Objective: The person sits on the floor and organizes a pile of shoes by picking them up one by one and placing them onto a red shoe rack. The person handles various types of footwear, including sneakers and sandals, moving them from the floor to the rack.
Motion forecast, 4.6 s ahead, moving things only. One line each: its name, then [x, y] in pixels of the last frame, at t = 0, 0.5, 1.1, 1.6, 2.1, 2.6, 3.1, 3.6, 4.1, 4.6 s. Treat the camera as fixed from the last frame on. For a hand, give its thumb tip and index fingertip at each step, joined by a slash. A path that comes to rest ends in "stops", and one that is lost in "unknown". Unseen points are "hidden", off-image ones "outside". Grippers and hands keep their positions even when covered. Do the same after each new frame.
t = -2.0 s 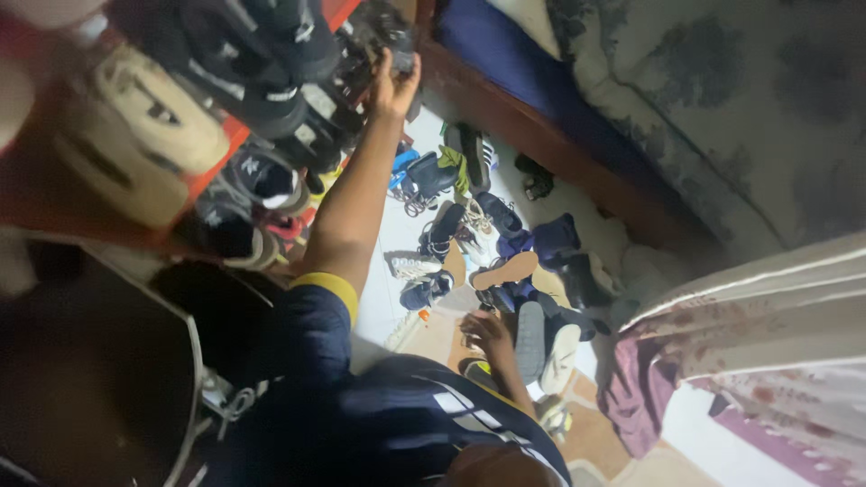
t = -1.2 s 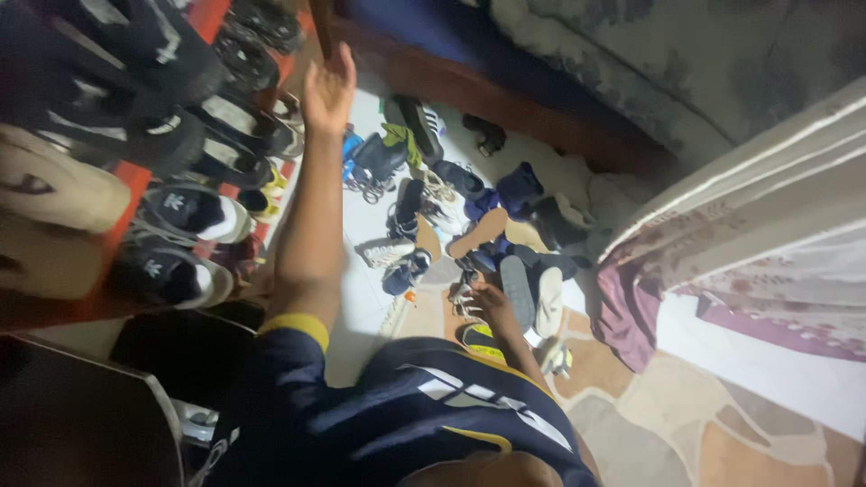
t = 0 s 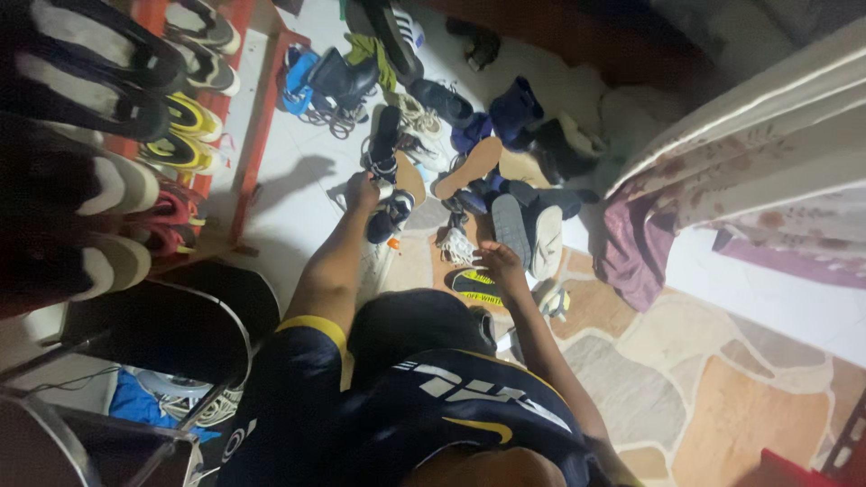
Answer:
white and cream lace-up sneaker: [344, 196] [375, 191] [386, 176] [403, 193] [412, 197] [430, 197] [429, 190] [459, 199] [420, 193] [388, 178]
white and cream lace-up sneaker: [456, 245] [456, 245] [456, 245] [456, 245] [456, 245] [461, 239] [502, 205] [523, 187] [452, 146] [492, 129]
left hand: [376, 173]/[375, 171] [378, 187]/[380, 176] [377, 161]/[371, 156] [382, 177]/[382, 176] [386, 185]/[392, 182] [404, 179]/[407, 178] [401, 165]/[421, 162] [436, 176]/[460, 172] [394, 181]/[416, 165] [355, 178]/[389, 147]
right hand: [488, 253]/[483, 245] [495, 265]/[485, 261] [490, 253]/[484, 250] [482, 254]/[491, 238] [471, 264]/[484, 237] [460, 246]/[471, 232] [520, 224]/[532, 206] [594, 142]/[569, 164] [466, 167]/[473, 121] [500, 155]/[498, 136]

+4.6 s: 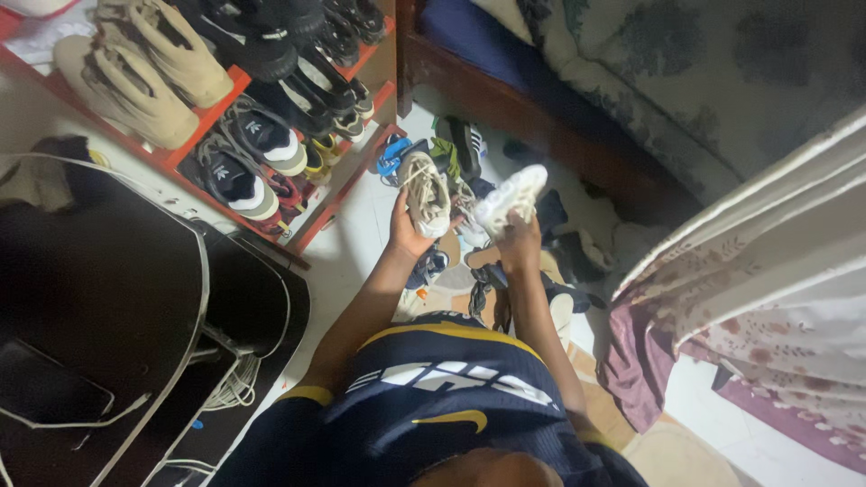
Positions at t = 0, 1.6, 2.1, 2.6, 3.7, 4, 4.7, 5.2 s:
white and cream lace-up sneaker: [510, 200] [575, 280] [577, 283] [566, 276] [507, 281] [502, 282] [489, 310] [487, 309]
right hand: [511, 210]/[513, 200] [578, 292]/[580, 276] [580, 295]/[582, 275] [569, 290]/[571, 270] [511, 294]/[514, 281] [506, 292]/[510, 280] [494, 315]/[497, 310] [491, 316]/[492, 311]

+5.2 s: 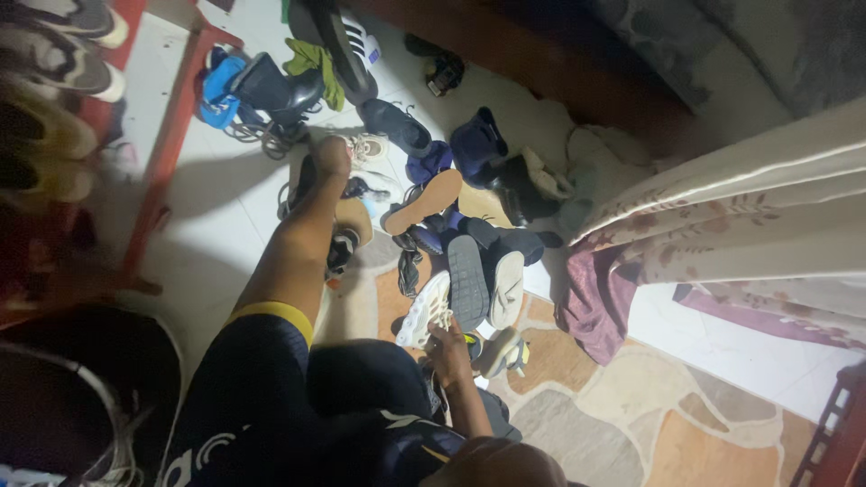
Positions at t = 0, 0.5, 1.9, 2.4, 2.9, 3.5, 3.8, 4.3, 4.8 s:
white and cream lace-up sneaker: [426, 311] [446, 331] [518, 432] [551, 465] [533, 445] [556, 364] [502, 337] [311, 326] [116, 340]
white and cream lace-up sneaker: [352, 146] [334, 175] hidden hidden hidden hidden hidden hidden hidden
left hand: [349, 149]/[349, 145] [339, 120]/[335, 113] outside unknown
right hand: [432, 325]/[433, 311] [469, 306]/[449, 288] [523, 345]/[487, 324] [576, 387]/[538, 359] [569, 358]/[529, 331] [583, 313]/[543, 286] [553, 333]/[538, 301] [513, 351]/[492, 330] [435, 358]/[419, 343]

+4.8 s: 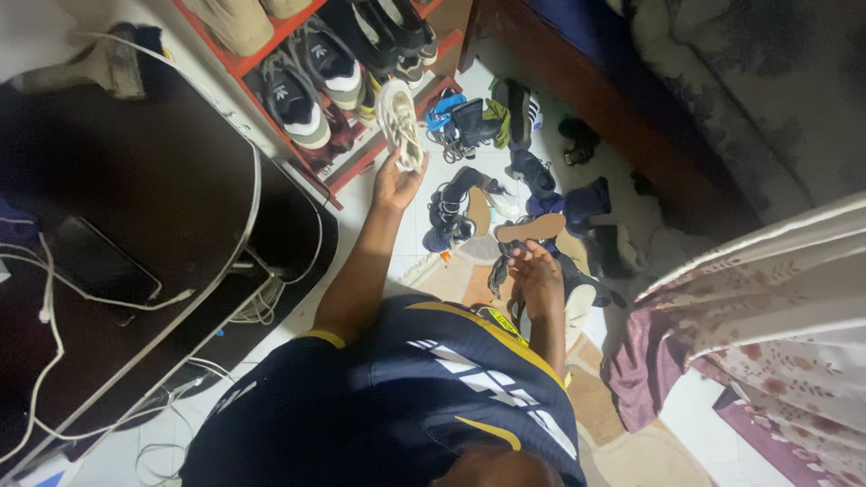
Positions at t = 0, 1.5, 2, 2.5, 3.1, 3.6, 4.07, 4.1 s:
white and cream lace-up sneaker: [399, 124] [375, 39] [375, 39] hidden hidden hidden hidden hidden
dark grey flip-flop: [554, 307] [554, 307] [554, 307] [554, 307] [554, 307] [569, 323] [560, 313] [563, 314]
left hand: [396, 148]/[405, 140] [555, 264]/[569, 286] [556, 320]/[553, 333] [509, 259]/[508, 258] [480, 267]/[478, 271] [473, 273]/[469, 275] [485, 271]/[483, 272] [486, 271]/[485, 273]
right hand: [539, 255]/[530, 245] [563, 289]/[551, 275] [582, 335]/[574, 330] [563, 326]/[561, 316] [561, 343]/[573, 341] [569, 356]/[573, 352] [540, 334]/[539, 338] [544, 333]/[543, 333]

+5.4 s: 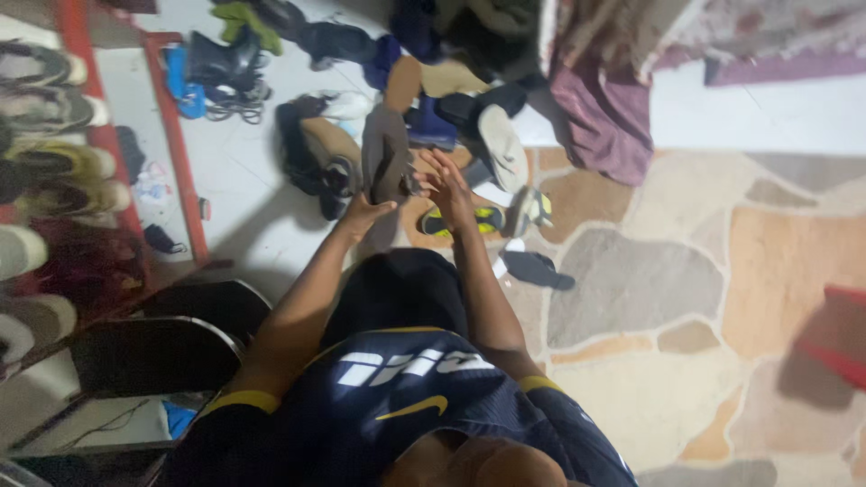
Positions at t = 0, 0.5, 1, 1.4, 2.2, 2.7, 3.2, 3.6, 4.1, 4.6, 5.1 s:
dark grey flip-flop: [386, 156] [312, 136] [323, 122] [333, 130] [325, 105] [292, 127] [228, 199] [211, 235] stops
dark grey flip-flop: [280, 16] [280, 16] [280, 16] [280, 16] [310, 27] [377, 121] [364, 142] [381, 131] [365, 148] [327, 163] [254, 166]
left hand: [396, 207]/[385, 181] [316, 139]/[305, 137] [333, 125]/[313, 127] [344, 130]/[328, 134] [334, 107]/[310, 111] [280, 133]/[282, 130] [238, 213]/[213, 227] [212, 225]/[199, 239] [214, 228]/[213, 235] [300, 190]/[313, 178] [277, 168]/[279, 167]
right hand: [446, 170]/[435, 151] [402, 164]/[395, 157] [345, 59]/[343, 46] [295, 12]/outside [351, 48]/[359, 58] [416, 148]/[409, 148] [410, 160]/[403, 165] [418, 153]/[414, 153] [404, 170]/[401, 163] [366, 192]/[364, 173] [365, 194]/[358, 185]

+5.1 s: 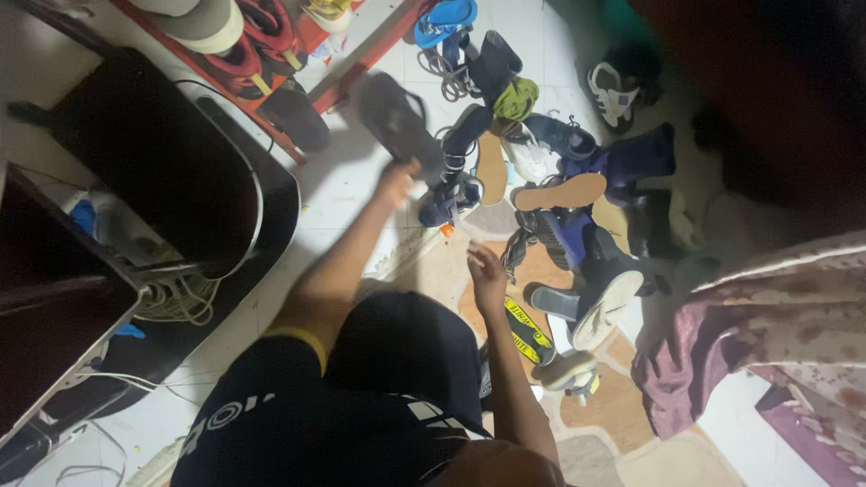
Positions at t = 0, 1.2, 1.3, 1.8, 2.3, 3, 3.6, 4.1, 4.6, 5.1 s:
dark grey flip-flop: [398, 126] [317, 73] [334, 76] stops
small navy sneaker with white sole: [448, 200] [448, 200] [448, 200] [448, 200] [448, 200] [464, 201] [512, 223] [515, 230] [513, 208] [503, 187]
left hand: [421, 153]/[418, 151] [339, 89]/[336, 88] [347, 99]/[345, 100] [464, 230]/[468, 231] [474, 231]/[479, 205] [467, 214]/[476, 205] [512, 229]/[506, 209] [499, 201]/[496, 197] [451, 131]/[443, 121] [463, 64]/[467, 55]
right hand: [468, 257]/[471, 244] [462, 282]/[459, 274] [462, 281]/[459, 274] [464, 278]/[460, 270] [491, 299]/[486, 293] [487, 297]/[484, 292] [496, 296]/[515, 275] [514, 247]/[539, 230] [516, 209]/[540, 199] [472, 199]/[519, 187]

